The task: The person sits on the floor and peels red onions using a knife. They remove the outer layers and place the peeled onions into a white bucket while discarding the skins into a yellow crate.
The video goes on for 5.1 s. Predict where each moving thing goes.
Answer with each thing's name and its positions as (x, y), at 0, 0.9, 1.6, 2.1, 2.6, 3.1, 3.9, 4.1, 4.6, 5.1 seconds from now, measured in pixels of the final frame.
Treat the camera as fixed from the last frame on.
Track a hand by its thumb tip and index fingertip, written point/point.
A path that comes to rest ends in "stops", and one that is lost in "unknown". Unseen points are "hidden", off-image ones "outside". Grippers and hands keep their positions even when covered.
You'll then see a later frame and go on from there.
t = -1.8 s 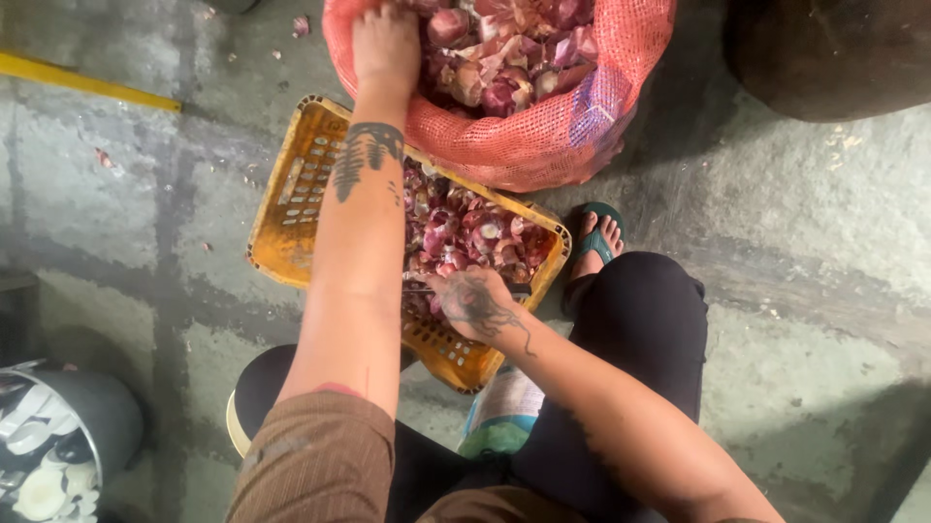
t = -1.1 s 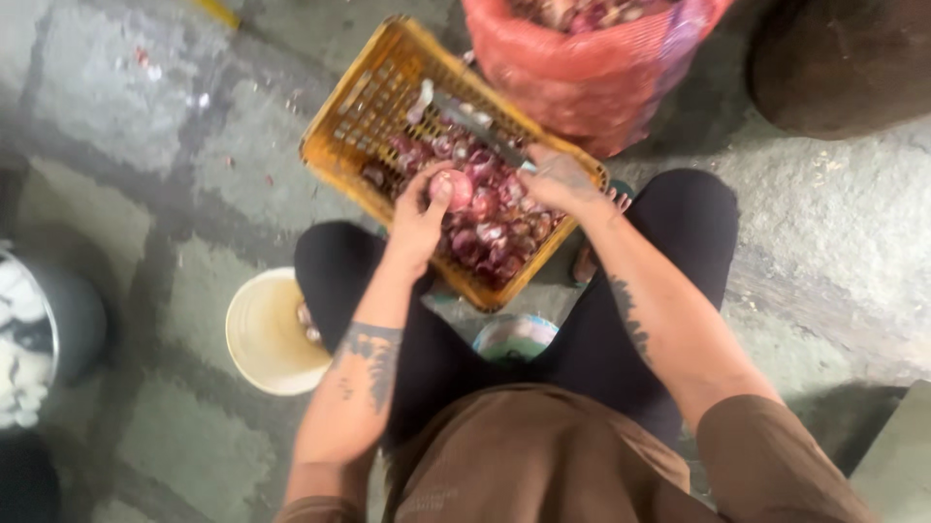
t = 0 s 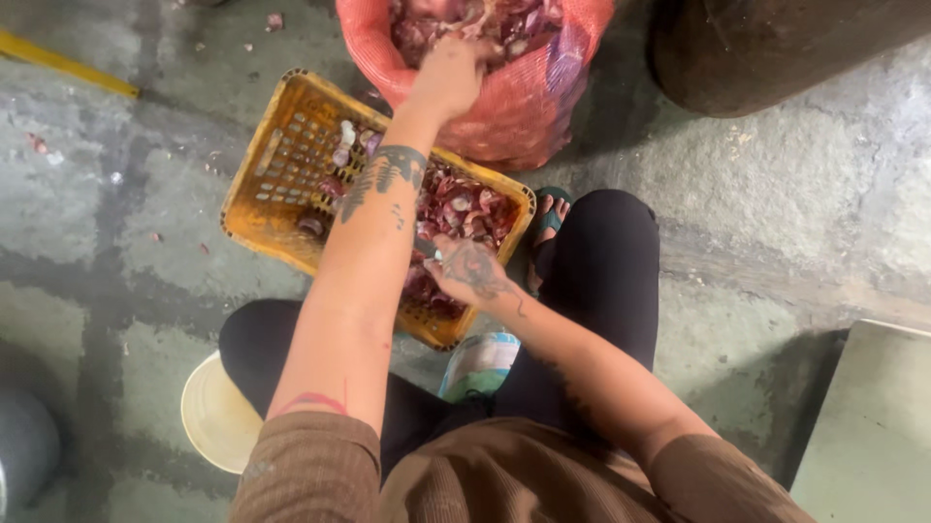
long kitchen knife: (425, 247) (351, 219) (340, 238) (335, 233) (326, 214) (346, 233) (446, 196) (424, 216) (467, 202) (442, 200)
red onion with pale flesh: hidden hidden hidden hidden hidden hidden (412, 254) (434, 273) (450, 249) (431, 253)
red mesh sack of onions: (480, 76) (485, 70) (477, 68) (519, 76) stops
left hand: (478, 65)/(489, 51) (469, 130)/(461, 114) (482, 98)/(460, 45) (516, 50)/(506, 17) unknown
right hand: (431, 266)/(442, 251) (425, 267)/(427, 245) (419, 276)/(426, 255) (443, 256)/(428, 253) (445, 243)/(428, 239) (453, 252)/(435, 243) (456, 246)/(455, 233) (439, 278)/(440, 258) (453, 256)/(463, 242) (440, 284)/(463, 242)

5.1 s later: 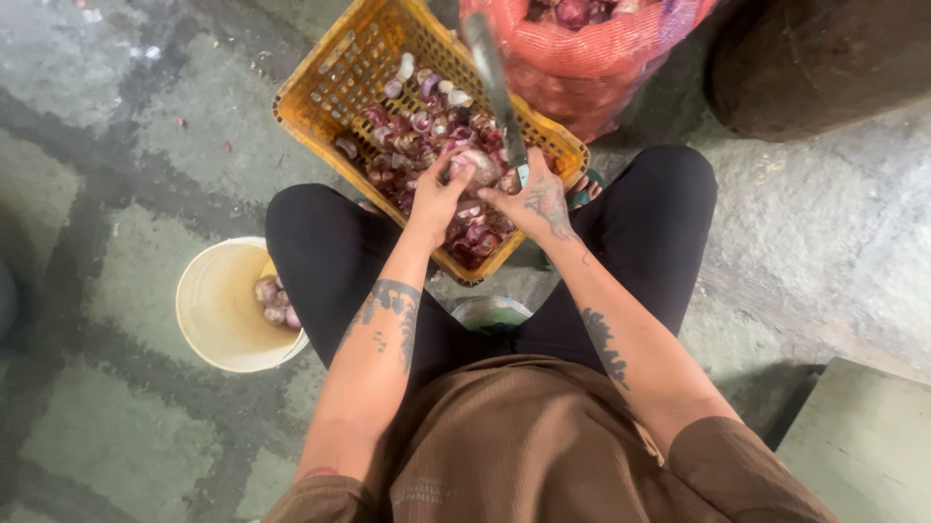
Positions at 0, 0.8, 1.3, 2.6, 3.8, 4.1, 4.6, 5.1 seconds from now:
long kitchen knife: (503, 109) (481, 103) (454, 111) (469, 119) (463, 97) (455, 111) (479, 105) (465, 103)
red onion with pale flesh: (473, 169) (474, 158) (463, 159) (443, 162) (471, 158) (459, 158) (441, 154) (464, 160)
left hand: (469, 169)/(467, 150) (486, 165)/(477, 139) (476, 158)/(462, 135) (436, 151)/(438, 147) (466, 162)/(462, 136) (453, 164)/(448, 136) (440, 161)/(424, 131) (472, 168)/(462, 138)
right hand: (479, 195)/(510, 160) (473, 195)/(515, 163) (472, 190)/(502, 159) (489, 197)/(511, 162) (471, 193)/(498, 126) (481, 172)/(487, 156) (480, 192)/(509, 150) (463, 196)/(502, 157)

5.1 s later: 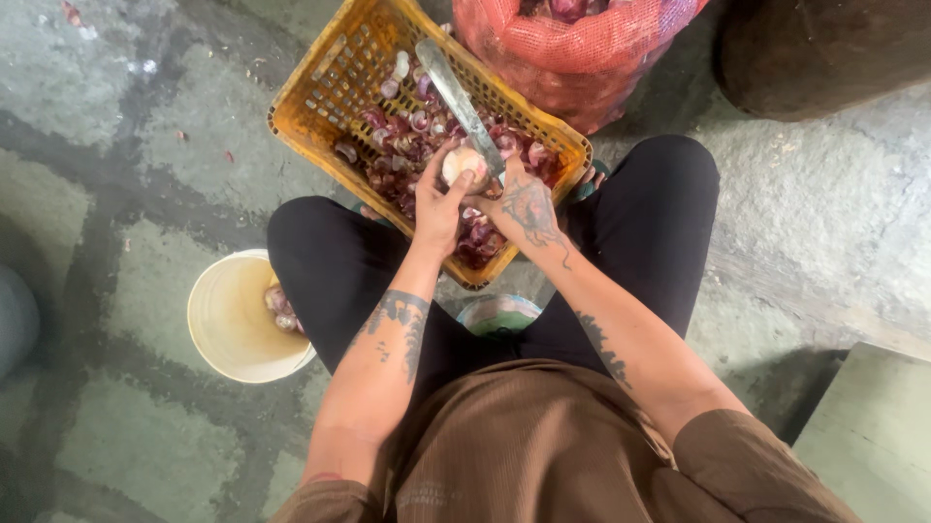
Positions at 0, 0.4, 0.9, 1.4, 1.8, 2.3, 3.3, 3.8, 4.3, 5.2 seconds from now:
long kitchen knife: (463, 110) (457, 117) (443, 126) (513, 273) (453, 128) (452, 131) (452, 138) (462, 129) (481, 165) (450, 163)
red onion with pale flesh: (464, 169) (463, 167) (459, 170) (427, 159) (434, 172) (440, 179) (438, 177) (465, 188) (441, 172) (445, 180)
left hand: (472, 177)/(461, 146) (472, 172)/(458, 142) (433, 160)/(456, 141) (426, 157)/(411, 137) (405, 157)/(447, 155) (463, 195)/(430, 155) (463, 194)/(419, 157) (480, 209)/(451, 161) (464, 191)/(429, 149) (462, 192)/(424, 156)
right hand: (464, 206)/(503, 164) (465, 202)/(503, 169) (467, 202)/(494, 196) (465, 230)/(479, 231) (491, 182)/(500, 178) (492, 193)/(494, 182) (495, 186)/(500, 183) (490, 185)/(502, 174) (492, 188)/(496, 176) (488, 190)/(489, 180)

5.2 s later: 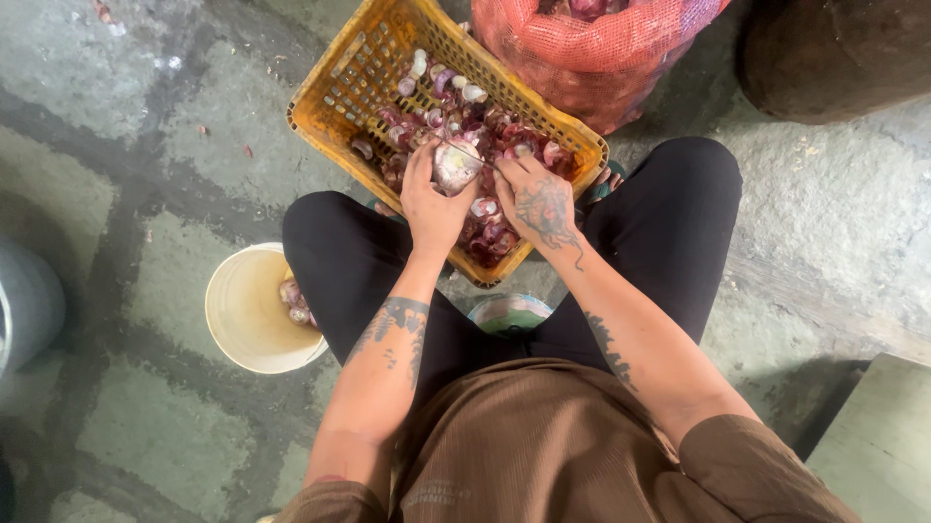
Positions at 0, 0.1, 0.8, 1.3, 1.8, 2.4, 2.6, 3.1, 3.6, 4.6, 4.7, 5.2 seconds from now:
long kitchen knife: (460, 148) (460, 148) (467, 117) (468, 114) (486, 112) (498, 92) (479, 116) (506, 88) (424, 151) (471, 119) (481, 110) (482, 142)
red onion with pale flesh: (455, 166) (455, 166) (472, 176) (473, 173) (465, 168) (472, 170) (456, 162) (472, 161) (450, 159) (454, 161) (458, 162) (464, 168)
left hand: (472, 178)/(435, 142) (473, 178)/(436, 141) (487, 194)/(460, 149) (485, 194)/(460, 146) (486, 189)/(451, 142) (486, 190)/(456, 146) (470, 177)/(451, 140) (486, 183)/(464, 135) (470, 172)/(443, 140) (472, 175)/(443, 138) (477, 180)/(446, 137) (447, 174)/(465, 148)
right hand: (497, 175)/(498, 165) (496, 173)/(497, 166) (495, 172)/(509, 166) (497, 169)/(507, 159) (507, 169)/(515, 159) (505, 159)/(513, 152) (499, 177)/(502, 167) (498, 165)/(503, 151) (492, 181)/(491, 164) (501, 167)/(505, 155) (493, 173)/(505, 148) (501, 171)/(508, 156)

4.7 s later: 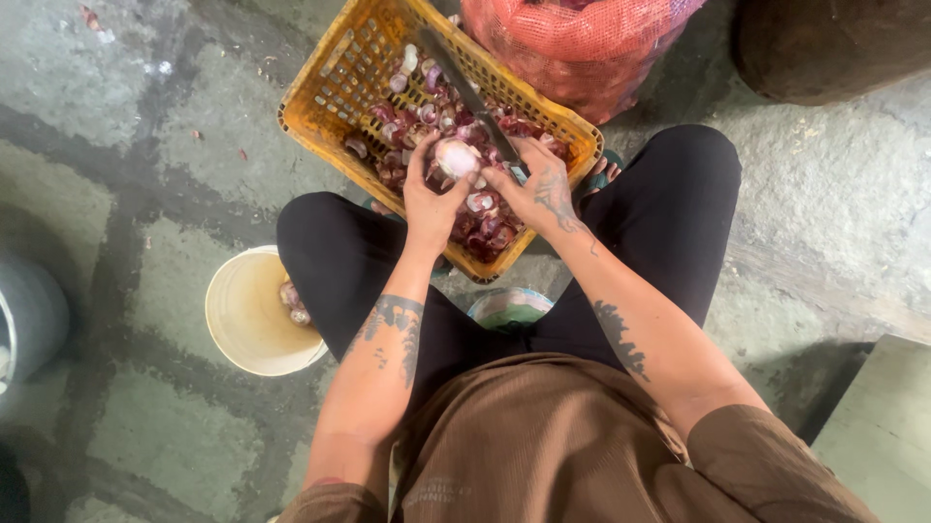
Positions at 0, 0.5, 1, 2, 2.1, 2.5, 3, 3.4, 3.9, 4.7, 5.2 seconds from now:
long kitchen knife: (477, 106) (479, 139) (458, 157) (499, 92) (490, 130) (480, 130) (483, 98) (485, 96) (445, 130) (461, 110) (481, 107)
red onion with pale flesh: (455, 160) (462, 166) (461, 166) (467, 171) (464, 169) (463, 164) (475, 177) (459, 172) (465, 168) (479, 173) (470, 167)
left hand: (475, 178)/(442, 135) (445, 172)/(462, 145) (447, 171)/(461, 147) (456, 179)/(471, 147) (457, 175)/(466, 144) (466, 171)/(463, 145) (483, 187)/(482, 155) (462, 180)/(458, 154) (470, 181)/(450, 157) (487, 189)/(476, 156) (469, 178)/(463, 150)
right hand: (491, 171)/(503, 144) (500, 168)/(506, 152) (489, 185)/(489, 174) (511, 154)/(523, 145) (504, 159)/(514, 152) (501, 163)/(508, 160) (502, 159)/(513, 151) (508, 159)/(518, 151) (497, 182)/(501, 170) (502, 169)/(516, 159) (506, 163)/(514, 153)

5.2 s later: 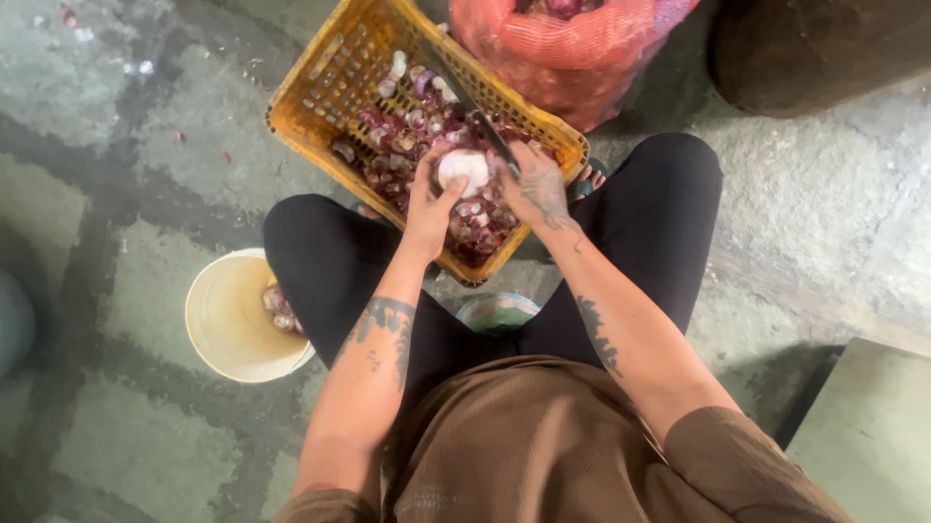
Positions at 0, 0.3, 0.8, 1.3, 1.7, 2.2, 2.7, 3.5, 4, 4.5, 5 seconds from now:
long kitchen knife: (474, 113) (440, 140) (449, 137) (471, 109) (477, 119) (461, 121) (460, 125) (483, 114) (456, 126) (474, 123) (474, 120)
red onion with pale flesh: (463, 171) (460, 167) (457, 166) (467, 173) (459, 167) (464, 175) (472, 183) (470, 174) (473, 186) (458, 177) (479, 190)
left hand: (462, 182)/(455, 155) (454, 172)/(449, 154) (454, 171)/(446, 154) (469, 179)/(461, 157) (456, 186)/(443, 143) (477, 191)/(458, 158) (478, 195)/(472, 165) (477, 192)/(464, 160) (484, 199)/(475, 167) (468, 190)/(456, 158) (484, 204)/(473, 171)
right hand: (498, 168)/(506, 159) (496, 175)/(494, 163) (495, 171)/(495, 160) (492, 165)/(496, 156) (498, 175)/(502, 168) (485, 183)/(491, 172) (488, 177)/(502, 172) (488, 175)/(490, 172) (492, 175)/(505, 171) (484, 174)/(487, 177) (490, 174)/(508, 173)

